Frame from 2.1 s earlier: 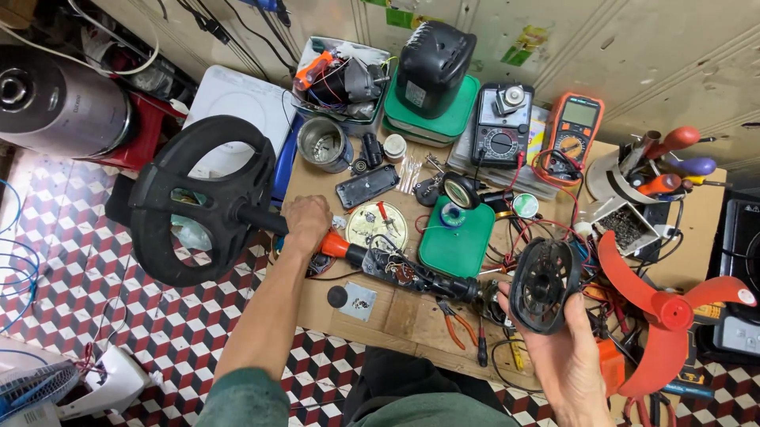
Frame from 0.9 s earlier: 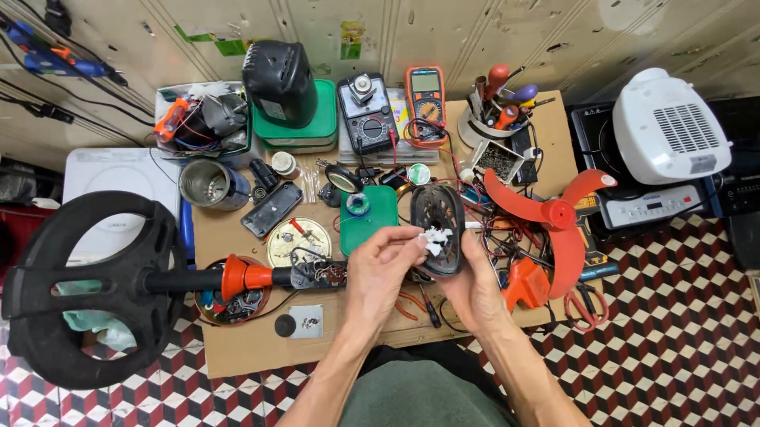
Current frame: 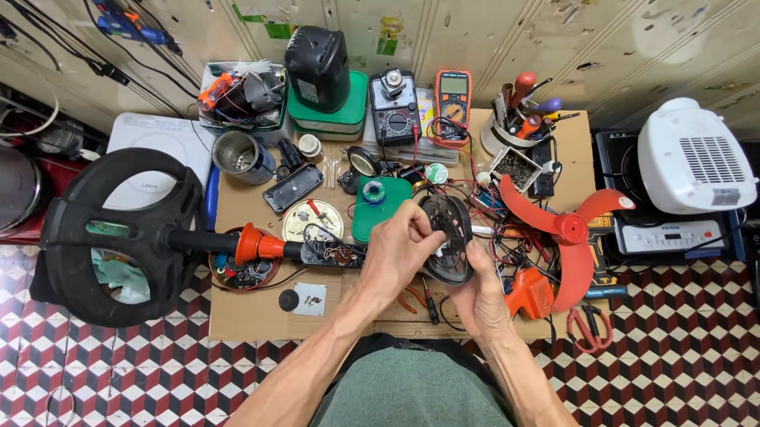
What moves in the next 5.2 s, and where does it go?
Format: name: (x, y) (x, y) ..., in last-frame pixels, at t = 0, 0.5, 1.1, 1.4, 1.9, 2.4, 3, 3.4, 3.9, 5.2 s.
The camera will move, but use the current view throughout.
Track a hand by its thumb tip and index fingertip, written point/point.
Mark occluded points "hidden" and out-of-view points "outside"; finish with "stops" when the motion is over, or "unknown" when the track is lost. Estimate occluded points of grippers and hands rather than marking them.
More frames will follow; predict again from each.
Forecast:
black perforated plastic cover: (446, 237) (451, 235) (443, 236) (439, 240) (428, 245) (426, 246) (473, 212) (482, 224) (466, 249) (383, 322)
small white tissue wad: (438, 249) (434, 246) (437, 246) (434, 242) (415, 243) (426, 253) (474, 227) (469, 241) (463, 259) (392, 326)
left hand: (443, 237)/(422, 233) (433, 245)/(421, 233) (428, 255)/(435, 239) (422, 254)/(422, 239) (413, 261)/(415, 247) (420, 261)/(421, 243) (465, 236)/(475, 220) (475, 241)/(489, 237) (457, 271)/(462, 254) (371, 337)/(378, 339)
right hand: (476, 245)/(452, 234) (488, 229)/(452, 217) (482, 231)/(446, 219) (476, 232)/(441, 223) (461, 236)/(428, 229) (458, 240)/(430, 233) (513, 204)/(482, 196) (499, 249)/(489, 191) (509, 246)/(474, 235) (400, 374)/(399, 274)

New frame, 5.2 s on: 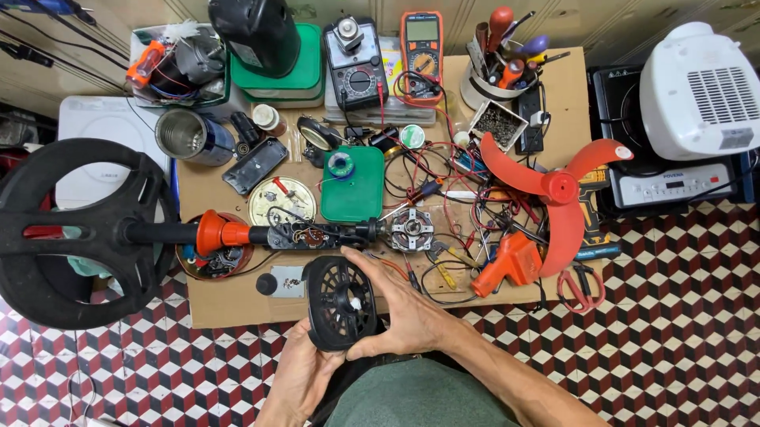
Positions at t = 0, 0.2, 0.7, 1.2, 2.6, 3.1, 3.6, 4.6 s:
black perforated plastic cover: (340, 302) (344, 295) (376, 283) (365, 285) (340, 282) (293, 316) (257, 324) (296, 273)
small white tissue wad: (355, 302) (357, 291) (370, 290) (385, 290) (332, 304) (299, 315) hidden hidden
left hand: (332, 316)/(339, 318) (336, 305)/(341, 318) (367, 290)/(387, 299) (346, 276)/(363, 293) (333, 340)/(350, 302) (278, 331)/(291, 327) (243, 328)/(249, 327) (224, 267)/(213, 265)
right hand: (357, 359)/(352, 251) (378, 327)/(379, 249) (381, 288)/(386, 254) (366, 340)/(369, 235) (328, 327)/(335, 243) (298, 383)/(265, 280) (270, 384)/(212, 297) (281, 285)/(300, 248)

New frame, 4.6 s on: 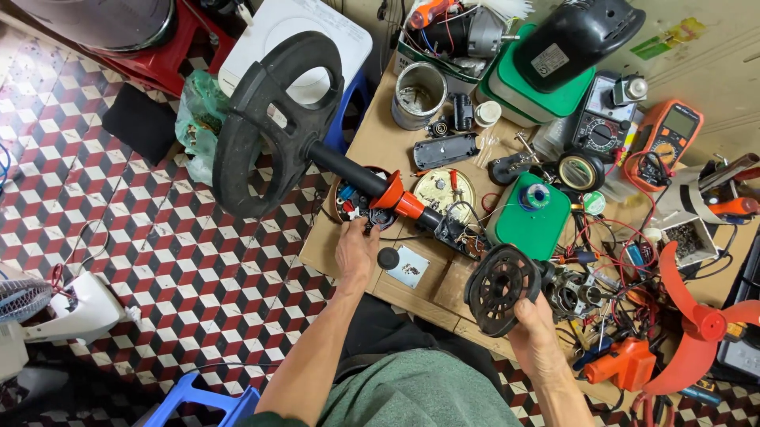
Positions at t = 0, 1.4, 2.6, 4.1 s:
black perforated plastic cover: (501, 288) (464, 185) stops
black star-shaped ring nut: (380, 216) (408, 212) (483, 223) (494, 231)
left hand: (378, 228)/(365, 219) (406, 228)/(407, 224) (510, 196)/(514, 219) (517, 205)/(517, 222)
right hand: (523, 303)/(506, 264) (463, 203)/(454, 196) (544, 234)/(523, 224) (547, 227)/(533, 223)

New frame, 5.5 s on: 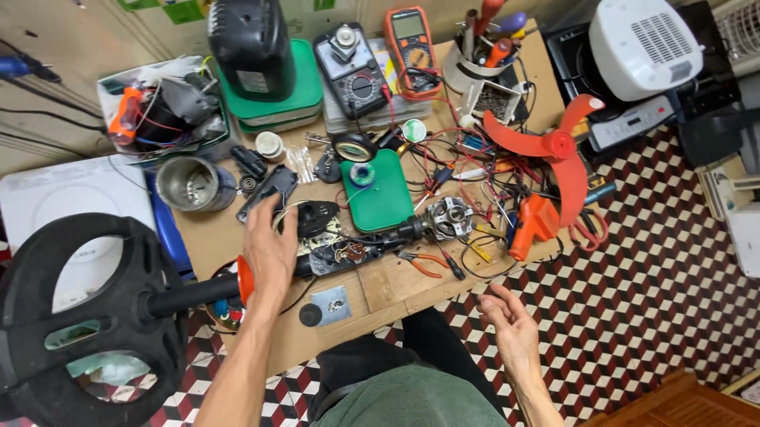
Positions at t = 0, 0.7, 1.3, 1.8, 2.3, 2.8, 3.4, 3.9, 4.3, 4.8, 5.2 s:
black star-shaped ring nut: (280, 183) (285, 203) stops
black and orange metal detector: (208, 291) (208, 291) (208, 291) (208, 291) (209, 304) (211, 303) (218, 311) (236, 289) (230, 286) (239, 285) (231, 288)
metal fan motor: (450, 218) (462, 219) (456, 218) (454, 224) (447, 231) (449, 240) (448, 250) (466, 228) (461, 212) stops
left hand: (297, 213)/(280, 198) (466, 230)/(452, 209) (463, 227)/(446, 214) (463, 229)/(444, 217) (301, 258)/(279, 260) (312, 295)/(290, 295) (321, 284)/(304, 283) (322, 272)/(288, 255) (336, 275)/(307, 246) (380, 264)/(366, 239) (327, 257)/(309, 242)
right hand: (489, 302)/(491, 286) (526, 254)/(520, 242) (511, 228)/(500, 219) (481, 228)/(471, 218) (472, 239)/(468, 207) (466, 253)/(460, 224) (472, 266)/(464, 236) (481, 242)/(494, 224) (473, 218)/(485, 202) (481, 233)/(499, 214) (451, 232)/(486, 202)

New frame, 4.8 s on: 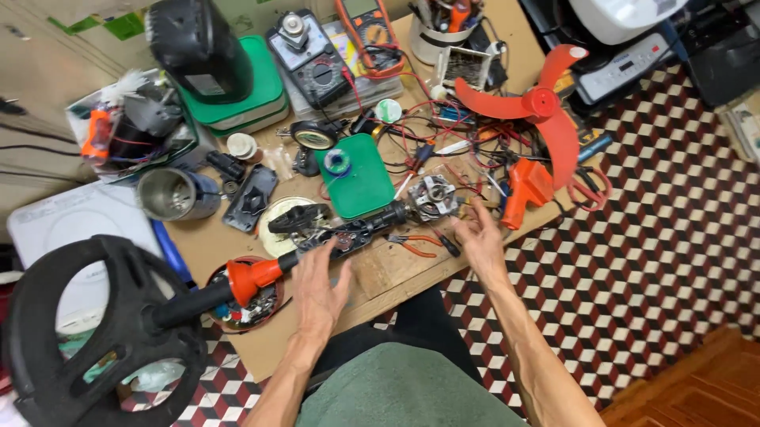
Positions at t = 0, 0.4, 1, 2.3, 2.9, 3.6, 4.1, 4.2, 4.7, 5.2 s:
black star-shaped ring nut: (249, 202) (249, 202) (249, 202) (256, 182) (275, 233) (291, 230) (293, 237) (295, 239) (305, 246) (337, 249)
left hand: (349, 264)/(332, 240) (297, 262)/(278, 247) (280, 263)/(250, 246) (265, 203)/(246, 186) (223, 268)/(288, 235) (242, 264)/(300, 234) (246, 249)/(302, 227) (247, 248)/(302, 228) (256, 257)/(310, 236) (304, 253)/(349, 242)
right hand: (456, 220)/(477, 198) (424, 223)/(459, 188) (424, 217)/(457, 183) (441, 261)/(452, 235) (280, 279)/(269, 204) (292, 276)/(286, 206) (294, 281)/(291, 214) (295, 281)/(293, 215) (304, 286)/(305, 223) (340, 286)/(347, 231)

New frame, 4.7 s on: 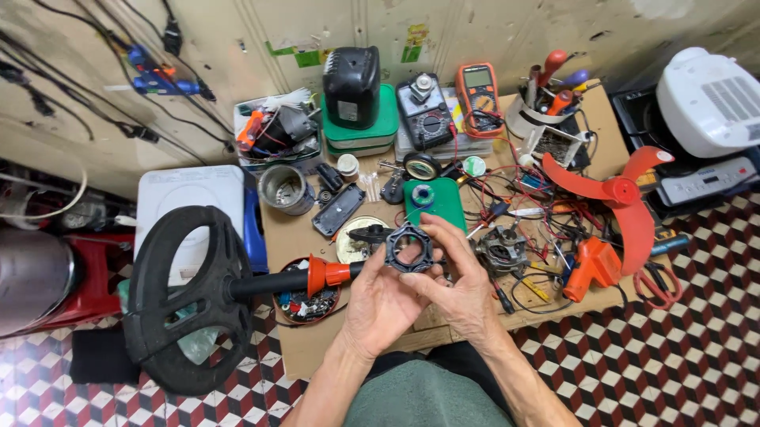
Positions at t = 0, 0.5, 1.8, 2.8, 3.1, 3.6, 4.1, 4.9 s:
black star-shaped ring nut: (408, 249) (430, 262) (413, 260) (371, 261) (370, 260) (342, 208) stops
left hand: (376, 245)/(420, 240) (407, 255)/(443, 258) (414, 269)/(413, 256) (382, 273)/(359, 244) (382, 271)/(358, 243) (351, 215)/(332, 197) (338, 214)/(334, 205) (517, 274)/(498, 252)
right hand: (405, 281)/(419, 228) (429, 292)/(446, 246) (440, 299)/(464, 256) (451, 298)/(471, 267) (451, 297)/(469, 266) (474, 310)/(494, 286) (495, 310)/(499, 293) (596, 268)/(580, 271)

